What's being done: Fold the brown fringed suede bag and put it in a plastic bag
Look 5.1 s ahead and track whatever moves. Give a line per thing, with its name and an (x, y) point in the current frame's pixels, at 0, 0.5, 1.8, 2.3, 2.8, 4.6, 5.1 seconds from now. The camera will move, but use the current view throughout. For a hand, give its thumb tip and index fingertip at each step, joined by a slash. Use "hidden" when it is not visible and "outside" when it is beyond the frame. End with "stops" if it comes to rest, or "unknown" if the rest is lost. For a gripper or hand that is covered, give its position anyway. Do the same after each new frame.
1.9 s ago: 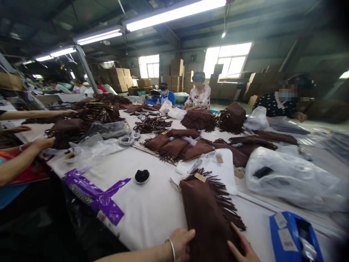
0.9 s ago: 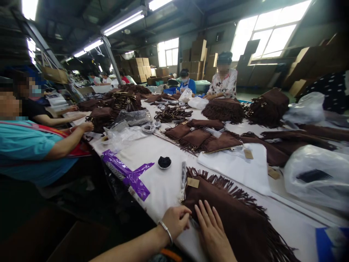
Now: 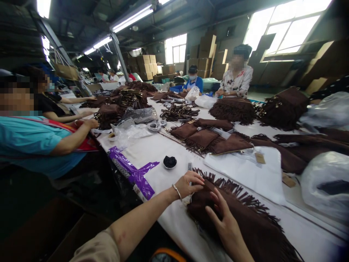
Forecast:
brown fringed suede bag: (237, 222) (232, 216) hidden (229, 210) (233, 211) (249, 225) (246, 231)
left hand: (204, 188)/(205, 187) (194, 178)/(189, 163) unknown
right hand: (210, 209)/(213, 194) (217, 209)/(220, 198) unknown

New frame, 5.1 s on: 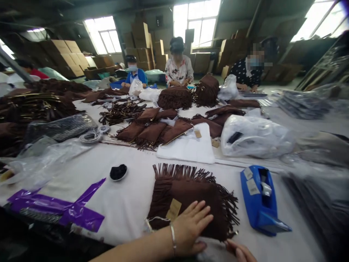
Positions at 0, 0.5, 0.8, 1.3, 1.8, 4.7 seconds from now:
brown fringed suede bag: (190, 204) (192, 201) (195, 205) (183, 204) (186, 201) (165, 179)
left hand: (205, 246)/(213, 217) (214, 232)/(224, 223) (217, 242)/(224, 235) (150, 183)/(152, 180) (155, 173)/(159, 181) (177, 155)/(174, 155)

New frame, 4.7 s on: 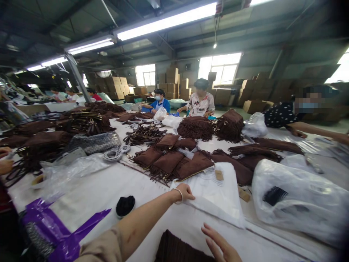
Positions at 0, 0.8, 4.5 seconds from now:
brown fringed suede bag: (183, 250) (183, 250) outside
clear plastic bag: (210, 195) (211, 190) outside
left hand: (195, 199)/(191, 198) (199, 179)/(201, 180) outside
right hand: (207, 234)/(202, 226) (211, 202)/(211, 216) outside

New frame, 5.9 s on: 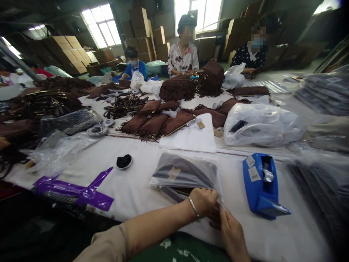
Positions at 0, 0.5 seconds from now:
left hand: (216, 201)/(214, 200) (166, 197)/(171, 187)

